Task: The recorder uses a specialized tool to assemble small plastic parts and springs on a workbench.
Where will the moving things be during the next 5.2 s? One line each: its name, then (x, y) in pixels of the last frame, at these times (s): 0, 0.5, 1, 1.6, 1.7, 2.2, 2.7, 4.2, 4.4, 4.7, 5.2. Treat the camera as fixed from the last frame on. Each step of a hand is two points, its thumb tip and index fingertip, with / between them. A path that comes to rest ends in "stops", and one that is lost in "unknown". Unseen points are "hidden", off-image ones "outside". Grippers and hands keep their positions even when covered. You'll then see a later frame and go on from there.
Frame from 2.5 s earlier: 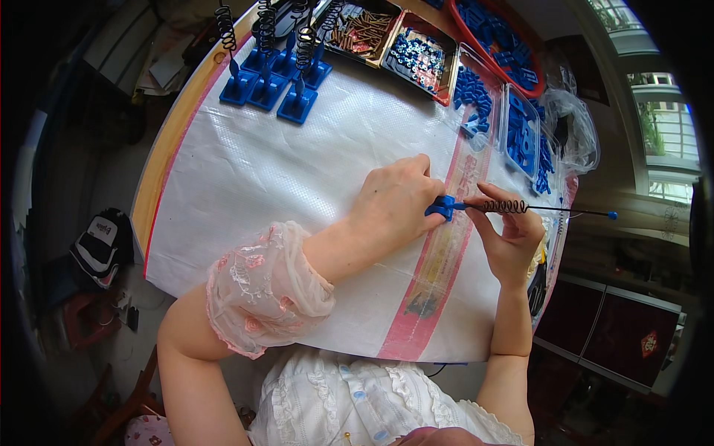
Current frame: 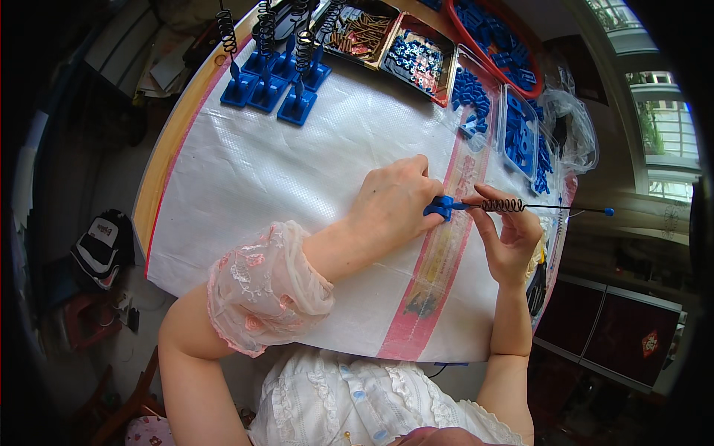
coiled black antenna with blue base: (494, 205) (495, 204) (494, 206) (495, 205) (499, 204) (522, 200) (524, 198) (515, 210) stops
right hand: (470, 210)/(475, 183) (471, 210)/(475, 184) (469, 211)/(474, 185) (470, 209)/(476, 185) (474, 209)/(481, 185) (505, 206)/(512, 185) (511, 203)/(518, 187) (480, 214)/(485, 198) (479, 215)/(479, 202) stops

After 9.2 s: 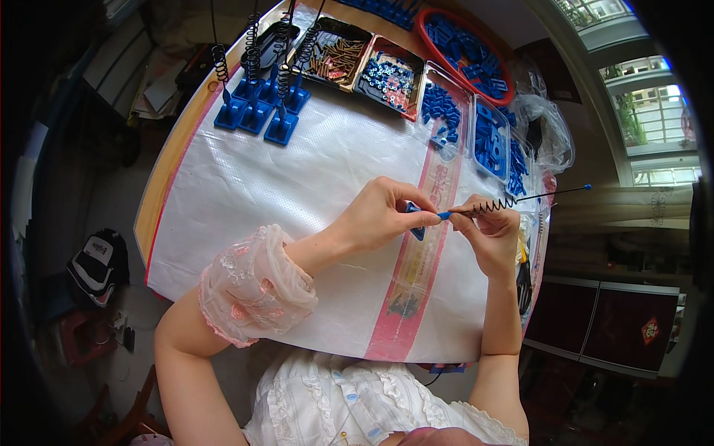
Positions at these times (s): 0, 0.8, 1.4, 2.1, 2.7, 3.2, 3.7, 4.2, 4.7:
coiled black antenna with blue base: (483, 206) (481, 199) (466, 169) (458, 156) (462, 155) (463, 156) stops
crumpled cream tissue: (521, 253) (521, 253) (521, 253) (476, 264) (450, 239) (455, 243) (453, 239) (450, 236) (447, 237)
right hand: (448, 219)/(448, 209) (451, 214)/(450, 206) (520, 251)/(523, 244) (474, 239)/(478, 238) (442, 199)/(446, 196) stops

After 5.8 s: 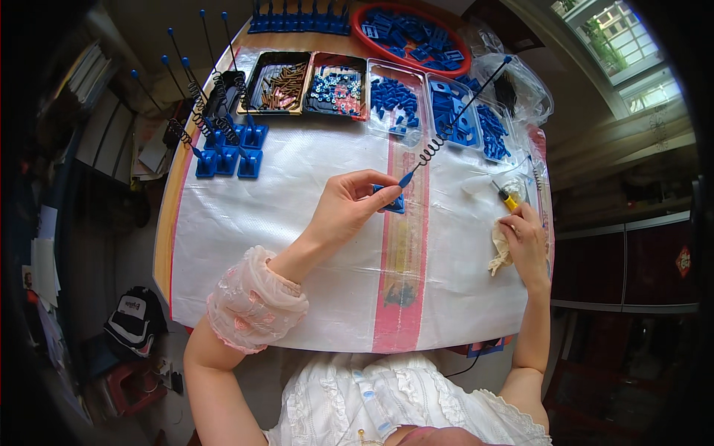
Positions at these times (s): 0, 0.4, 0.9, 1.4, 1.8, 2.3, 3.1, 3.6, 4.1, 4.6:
coiled black antenna with blue base: (430, 152) (431, 157) (457, 209) (454, 218) (452, 220) (450, 215) (445, 214) stops
left hand: (397, 190)/(401, 186) (398, 194)/(402, 189) (402, 215)/(408, 205) (402, 218)/(410, 205) (400, 219)/(408, 208) (397, 225)/(404, 216) (399, 227)/(397, 225) stops
right hand: (505, 226)/(506, 221) (485, 224)/(486, 211) (424, 216)/(424, 205) (419, 219)/(419, 210) (417, 222)/(418, 213) (415, 224)/(417, 218) (416, 218)/(416, 223) (412, 219)/(414, 222) (409, 222)/(412, 224) (406, 225)/(408, 225)

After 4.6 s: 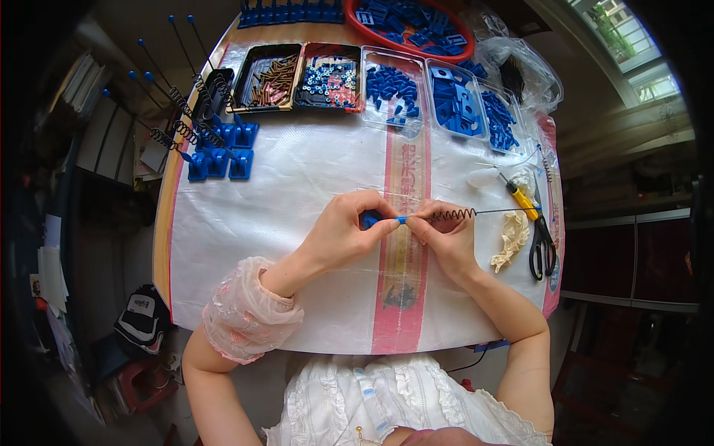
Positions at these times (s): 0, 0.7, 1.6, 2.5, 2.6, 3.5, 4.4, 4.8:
coiled black antenna with blue base: (445, 215) (440, 226) (442, 229) (442, 233) (444, 233) (446, 213) (445, 212) (443, 219)

